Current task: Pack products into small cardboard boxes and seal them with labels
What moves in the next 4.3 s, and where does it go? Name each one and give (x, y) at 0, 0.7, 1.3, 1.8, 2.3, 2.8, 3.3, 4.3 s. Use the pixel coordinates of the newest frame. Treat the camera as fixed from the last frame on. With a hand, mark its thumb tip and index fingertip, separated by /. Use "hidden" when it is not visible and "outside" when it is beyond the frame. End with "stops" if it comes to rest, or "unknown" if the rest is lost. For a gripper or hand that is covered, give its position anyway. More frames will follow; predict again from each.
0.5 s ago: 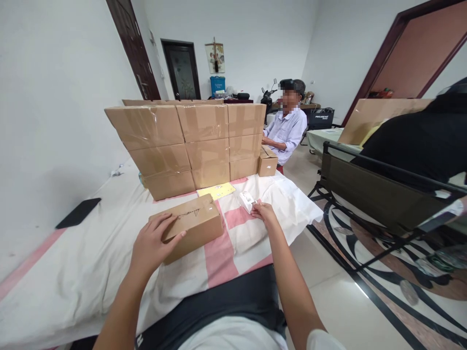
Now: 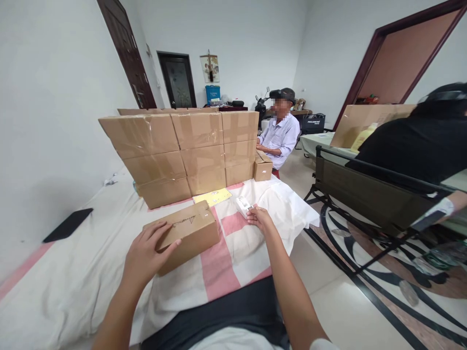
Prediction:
piece of clear tape: hidden hidden (248, 209) (206, 250) (202, 245) (147, 232) (157, 238) (153, 227)
left hand: (177, 239)/(171, 225) (177, 238)/(171, 226) (171, 236)/(167, 222) (205, 249)/(205, 244) (199, 246)/(199, 253) (140, 225)/(139, 238) (158, 232)/(150, 236) (134, 219)/(131, 232)
right hand: (248, 209)/(250, 211) (248, 209)/(257, 216) (247, 210)/(253, 219) (210, 252)/(202, 259) (206, 241)/(202, 251) (209, 206)/(202, 204) (216, 206)/(202, 207) (214, 211)/(205, 217)

